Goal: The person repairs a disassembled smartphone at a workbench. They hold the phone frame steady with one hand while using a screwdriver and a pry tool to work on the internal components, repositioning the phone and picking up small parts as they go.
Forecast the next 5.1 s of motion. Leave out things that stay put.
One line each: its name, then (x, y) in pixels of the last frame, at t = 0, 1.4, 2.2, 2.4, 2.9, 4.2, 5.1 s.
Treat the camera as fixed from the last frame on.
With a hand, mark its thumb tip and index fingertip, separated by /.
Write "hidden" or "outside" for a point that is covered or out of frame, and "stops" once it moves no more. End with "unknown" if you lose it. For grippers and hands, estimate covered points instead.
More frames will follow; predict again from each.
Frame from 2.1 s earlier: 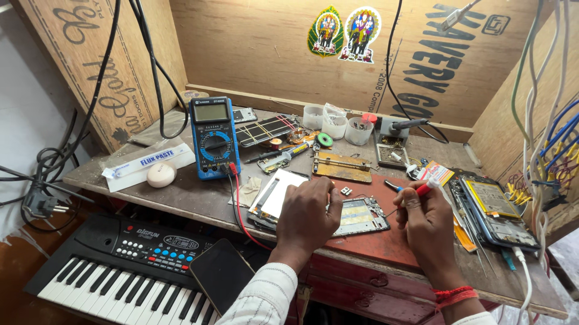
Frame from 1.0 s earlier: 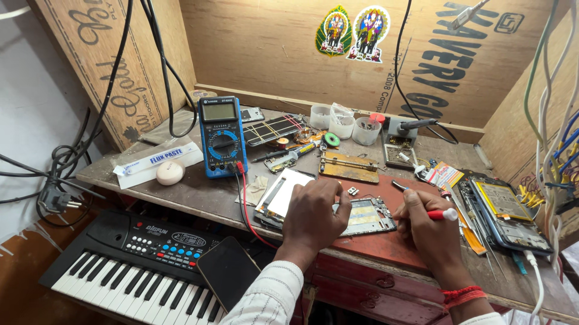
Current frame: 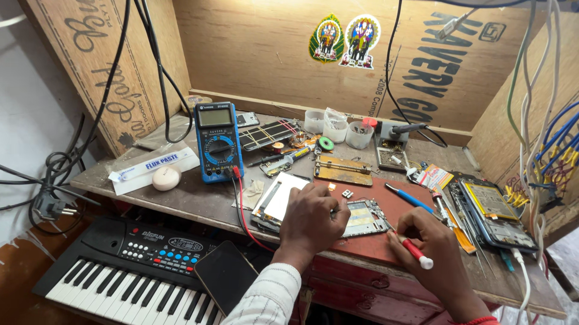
red screwdriver with white cap: (409, 246) (402, 247) (409, 239) (410, 241) (410, 224) (391, 241) (394, 237)
right hand: (390, 236)/(406, 233) (386, 238)/(394, 235) (388, 231)/(403, 233) (386, 232)/(401, 232) (392, 222)/(394, 216) (377, 236)/(376, 227) (379, 234)/(379, 228)

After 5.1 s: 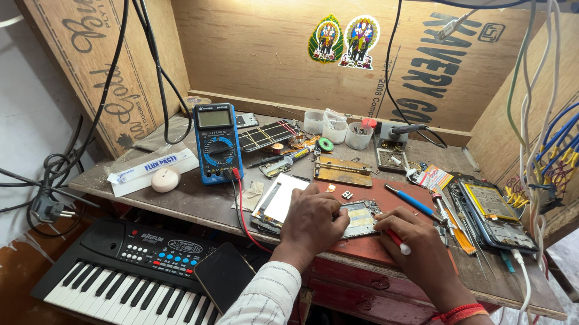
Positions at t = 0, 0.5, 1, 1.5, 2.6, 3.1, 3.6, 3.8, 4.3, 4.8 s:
red screwdriver with white cap: (394, 238) (401, 232) (392, 241) (423, 219) (404, 227) (412, 225) (397, 243) (391, 256) (388, 261) (389, 262)
right hand: (379, 235)/(379, 229) (387, 233)/(384, 225) (376, 237)/(378, 229) (405, 210)/(412, 202) (388, 226)/(391, 218) (393, 223)/(393, 216) (386, 241)/(380, 230) (387, 255)/(376, 233) (386, 261)/(376, 232) (388, 257)/(372, 239)

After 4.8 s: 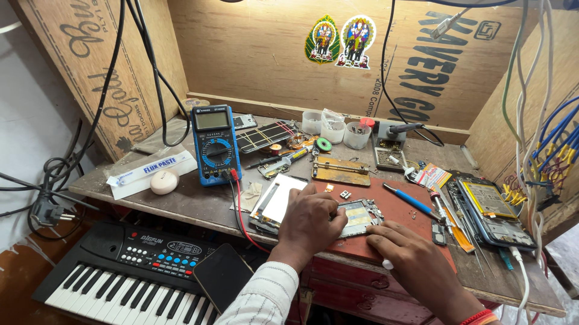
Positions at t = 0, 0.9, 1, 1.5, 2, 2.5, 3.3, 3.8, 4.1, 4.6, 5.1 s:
red screwdriver with white cap: (388, 261) (413, 244) (415, 241) (409, 239) (407, 244) (445, 198) (390, 205) (390, 205) (395, 206) (389, 204) (399, 206)
right hand: (386, 256)/(371, 238) (403, 249)/(391, 235) (409, 246)/(392, 231) (403, 245)/(403, 226) (400, 248)/(402, 230) (444, 184)/(433, 194) (386, 221)/(377, 203) (387, 219)/(375, 202) (383, 220)/(379, 205) (383, 217)/(386, 208) (383, 214)/(385, 205)

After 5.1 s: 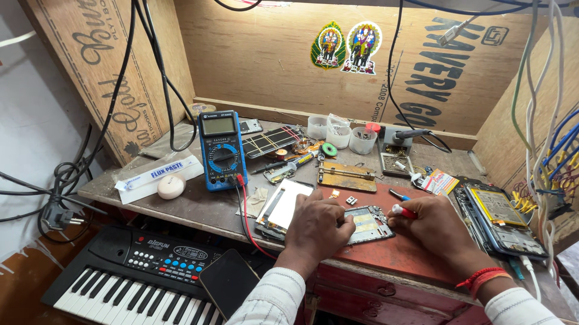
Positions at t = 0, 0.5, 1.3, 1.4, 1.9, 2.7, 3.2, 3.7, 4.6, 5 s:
red screwdriver with white cap: (405, 212) (399, 224) (400, 223) (399, 221) (396, 217) (428, 187) (413, 177) (413, 176) (413, 178) (408, 179)
left hand: (350, 217)/(340, 228) (350, 217)/(338, 228) (353, 222)/(339, 227) (349, 220)/(342, 222) (358, 229)/(367, 203) (363, 231)/(376, 209) (360, 234)/(372, 207) (364, 233)/(378, 214) (362, 233)/(372, 205) (363, 233)/(372, 204)
right hand: (389, 220)/(392, 211) (398, 226)/(392, 218) (392, 226)/(388, 209) (390, 223)/(388, 206) (396, 224)/(380, 200) (421, 188)/(414, 180) (405, 174)/(423, 161) (407, 172)/(424, 159) (408, 173)/(424, 159) (400, 175)/(416, 161)

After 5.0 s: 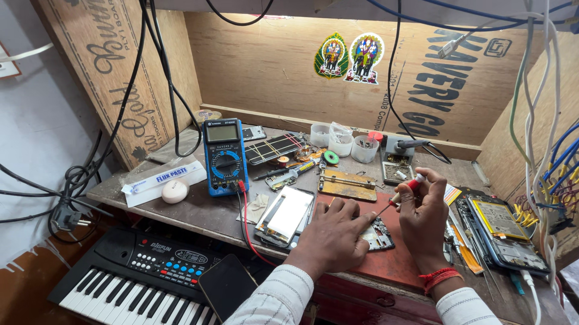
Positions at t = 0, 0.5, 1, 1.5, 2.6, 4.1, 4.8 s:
red screwdriver with white cap: (408, 189) (414, 188) (406, 189) (404, 188) (389, 189) stops
right hand: (400, 185)/(416, 171) (407, 183)/(422, 171) (398, 185)/(415, 171) (397, 185)/(412, 170) (379, 198)/(390, 168) (378, 200)/(394, 165) (379, 198)/(393, 162)

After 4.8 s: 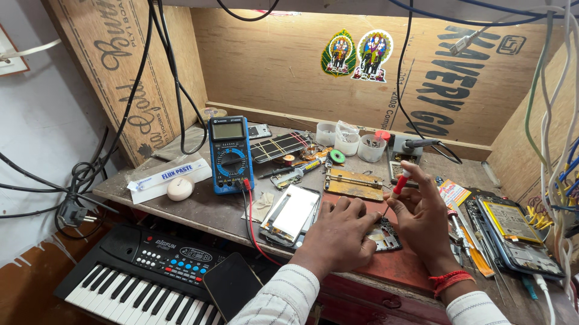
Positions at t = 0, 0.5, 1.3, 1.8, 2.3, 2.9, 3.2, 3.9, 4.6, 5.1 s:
red screwdriver with white cap: (398, 186) (401, 185) (405, 185) (404, 185) (412, 184) (402, 194) (392, 209) (381, 206) (387, 208) (389, 205)
left hand: (369, 244)/(377, 214) (369, 242)/(378, 214) (368, 243)/(377, 213) (369, 244)/(377, 214) (367, 243)/(376, 216) (369, 242)/(373, 212) (367, 242)/(370, 212) (366, 243)/(360, 215) stops
right hand: (386, 198)/(402, 162) (388, 199)/(408, 164) (393, 198)/(415, 160) (390, 198)/(412, 161) (400, 195)/(423, 158) (395, 204)/(397, 200) (391, 217)/(392, 210) (387, 218)/(388, 211) (385, 216)/(388, 209) (388, 212)/(386, 206)

